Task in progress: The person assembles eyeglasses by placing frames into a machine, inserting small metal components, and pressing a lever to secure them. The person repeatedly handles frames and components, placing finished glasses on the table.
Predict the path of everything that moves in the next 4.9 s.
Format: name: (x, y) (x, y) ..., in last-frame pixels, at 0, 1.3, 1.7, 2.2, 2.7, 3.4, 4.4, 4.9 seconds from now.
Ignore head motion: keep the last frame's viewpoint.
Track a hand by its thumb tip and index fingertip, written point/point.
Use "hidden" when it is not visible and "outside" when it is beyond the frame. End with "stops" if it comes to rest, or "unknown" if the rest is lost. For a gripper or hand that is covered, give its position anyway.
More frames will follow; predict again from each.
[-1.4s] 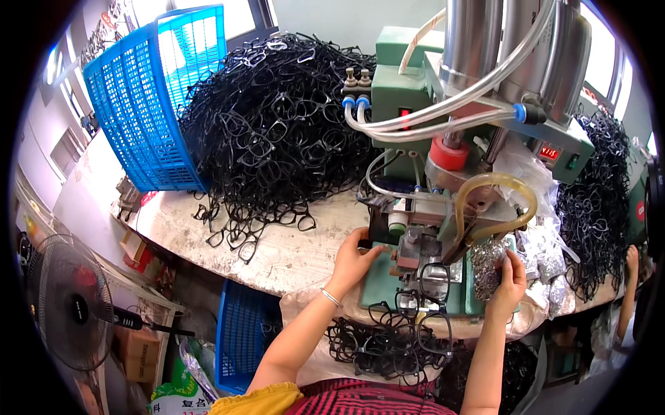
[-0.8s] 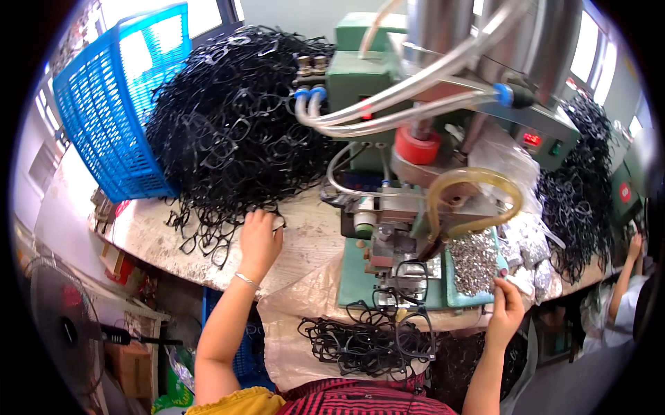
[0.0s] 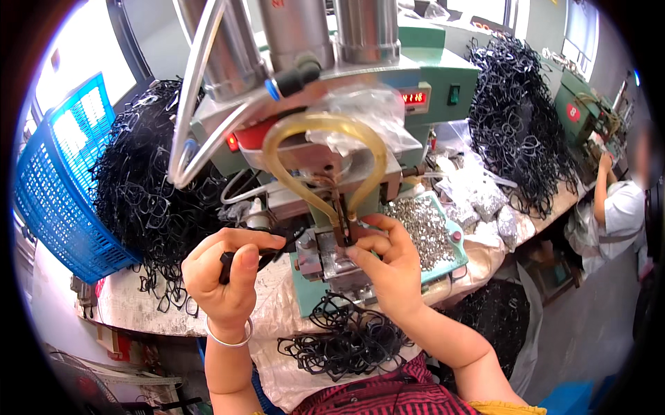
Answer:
black eyeglass frame: (249, 259) (340, 294) (358, 307) (338, 309) (338, 309) (338, 309) (338, 309) hidden
black eyeglass frame: (191, 295) (191, 295) (191, 295) (191, 295) (186, 281) (239, 284) (226, 261) (354, 302)
left hand: (256, 240)/(261, 250) (363, 335)/(314, 334) (388, 331)/(360, 329) (248, 318)/(239, 312) (200, 284)/(194, 280) (236, 273)/(241, 269) (244, 253)/(268, 254) (361, 286)/(373, 296)
right hand: (350, 251)/(363, 219) (370, 268)/(366, 230) (420, 240)/(423, 235) (427, 232)/(428, 228) (426, 218)/(425, 215) (431, 231)/(432, 225) (357, 261)/(370, 223) (417, 245)/(419, 239)

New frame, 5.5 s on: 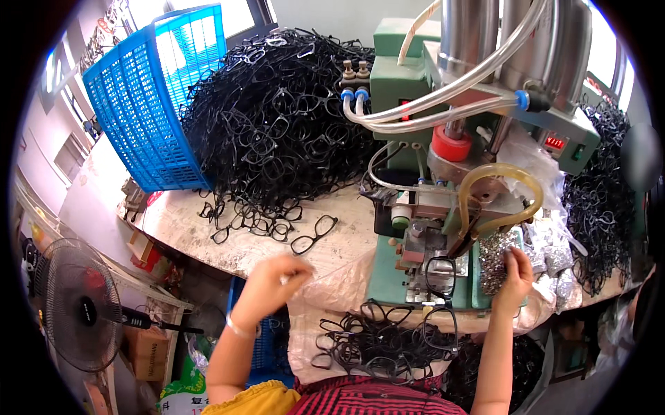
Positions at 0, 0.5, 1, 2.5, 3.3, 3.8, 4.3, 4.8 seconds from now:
black eyeglass frame: (314, 234) (318, 255) (342, 259) (453, 309) (453, 309) (453, 309) hidden hidden
black eyeglass frame: hidden hidden hidden (241, 227) (298, 247) (349, 204) (411, 292) (427, 300)
left hand: (310, 278)/(311, 272) (305, 243)/(307, 251) (324, 241)/(329, 255) (260, 223)/(253, 225) (311, 233)/(299, 236) (365, 207)/(371, 192) (431, 305)/(441, 302) (430, 312)/(445, 303)
right hand: (510, 255)/(512, 249) (522, 295)/(525, 290) (455, 255)/(470, 238) (504, 250)/(506, 245) (461, 253)/(470, 243) (451, 254)/(467, 232) (473, 273)/(481, 247) (481, 241)/(485, 237)

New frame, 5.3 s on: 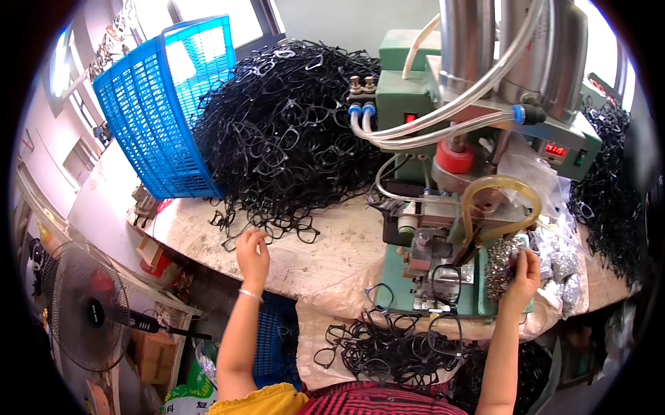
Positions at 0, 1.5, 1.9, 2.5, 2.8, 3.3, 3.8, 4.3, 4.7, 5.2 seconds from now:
black eyeglass frame: (245, 237) (438, 302) (439, 309) (435, 310) (435, 310) (435, 310) hidden hidden hidden hidden
black eyeglass frame: hidden (336, 254) (336, 254) (336, 254) (336, 259) (361, 252) (427, 239) (449, 307) stops
left hand: (262, 240)/(264, 236) (443, 320)/(452, 307) (446, 321)/(455, 311) (303, 260)/(314, 254) (321, 252)/(326, 248) (344, 251)/(348, 252) (398, 246)/(402, 244) (441, 320)/(451, 312) (377, 264)/(364, 241) (354, 215)/(348, 214)
right hand: (521, 255)/(520, 250) (491, 274)/(498, 259) (490, 272)/(491, 267) (521, 255)/(522, 250) (510, 272)/(512, 267) (468, 261)/(478, 243) (458, 272)/(477, 241) (494, 274)/(498, 269) (505, 272)/(508, 271) (517, 277)/(518, 273)

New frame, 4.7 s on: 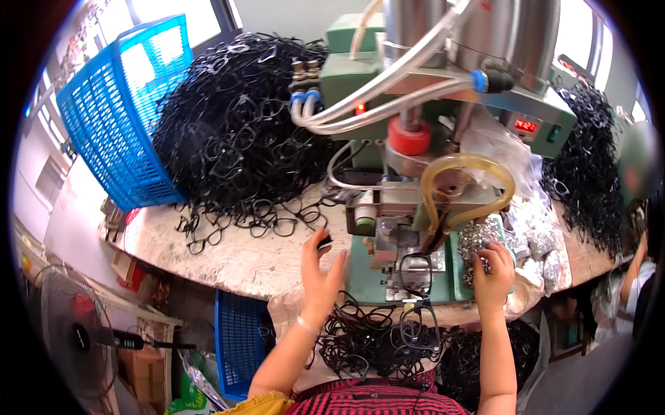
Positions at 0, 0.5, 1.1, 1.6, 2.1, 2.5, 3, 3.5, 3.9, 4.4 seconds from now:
black eyeglass frame: (310, 217) (315, 216) (289, 256) (348, 217) (416, 297) (412, 302) (413, 301) (413, 301) (413, 301) hidden
black eyeglass frame: hidden hidden (334, 216) (334, 216) (334, 216) (326, 214) (319, 213) (314, 235) (307, 241) (401, 302)
left hand: (345, 257)/(329, 234) (317, 208)/(312, 207) (294, 249)/(293, 253) (359, 228)/(342, 213) (416, 314)/(426, 303) (393, 320)/(401, 307) (319, 202)/(313, 197) (318, 236)/(316, 237) (302, 244)/(307, 236) (407, 305)/(418, 295)
right hand: (480, 255)/(483, 254) (493, 259)/(495, 255) (442, 255)/(451, 236) (426, 251)/(440, 221) (477, 261)/(481, 254) (461, 240)/(464, 235) (484, 234)/(478, 230) (465, 272)/(468, 265) (430, 251)/(451, 223) (449, 264)/(455, 236)

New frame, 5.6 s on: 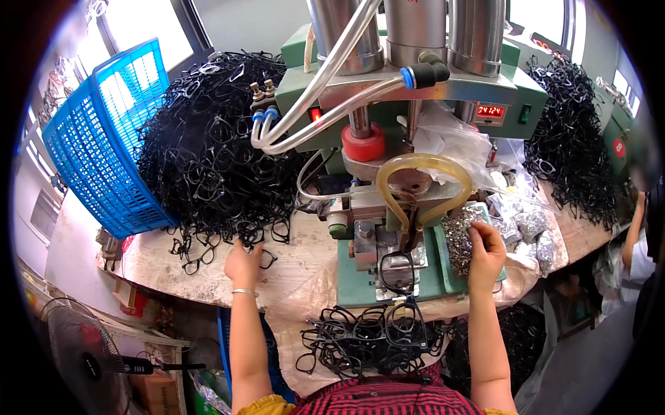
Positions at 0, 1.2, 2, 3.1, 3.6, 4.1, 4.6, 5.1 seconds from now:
black eyeglass frame: (259, 255) (388, 293) (404, 300) (404, 300) hidden hidden hidden hidden
black eyeglass frame: hidden hidden hidden (292, 260) (359, 294) (402, 297) stops
black eyeglass frame: hidden hidden hidden (222, 262) (222, 262) (222, 262) (222, 262) (269, 263)
left hand: (256, 247)/(240, 243) (388, 308)/(404, 296) (302, 299)/(294, 289) (283, 251)/(291, 244) (366, 310)/(374, 307) (390, 310)/(413, 302) (193, 266)/(189, 260) (260, 264)/(259, 252)
right hand: (473, 231)/(474, 227) (430, 262)/(434, 236) (493, 244)/(492, 236) (418, 248)/(429, 231) (416, 262)/(424, 232) (449, 232)/(451, 228) (486, 238)/(486, 235) (490, 263)/(491, 257)

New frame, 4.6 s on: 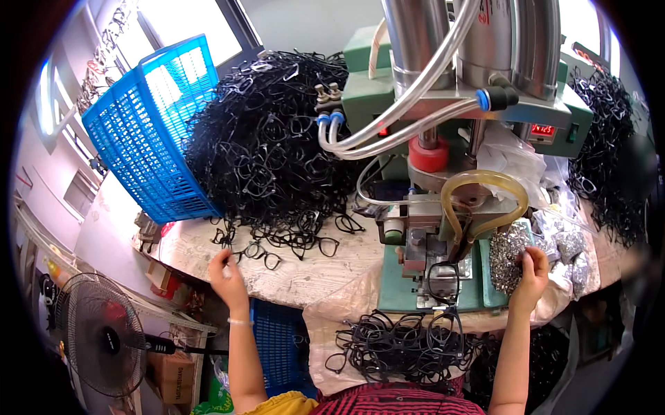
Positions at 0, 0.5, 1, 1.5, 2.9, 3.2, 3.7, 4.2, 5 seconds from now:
black eyeglass frame: (262, 256) (311, 262) (335, 256) (426, 299) (442, 308) (442, 308) (442, 308) hidden hidden
black eyeglass frame: hidden hidden hidden hidden (239, 249) (280, 266) (337, 256) (357, 237) (372, 229)
left hand: (235, 259)/(231, 253) (302, 262)/(302, 251) (333, 254)/(340, 245) (430, 306)/(441, 300) (245, 252)/(243, 247) (291, 273)/(289, 270) (337, 255)/(339, 253) (364, 250)/(366, 237) (374, 237)/(376, 228)
right hand: (525, 252)/(525, 248) (527, 277)/(529, 271) (460, 256)/(476, 238) (493, 265)/(498, 248) (512, 239)/(513, 233) (532, 273)/(536, 269) (461, 252)/(471, 237) (449, 264)/(467, 231) (445, 258)/(468, 227)

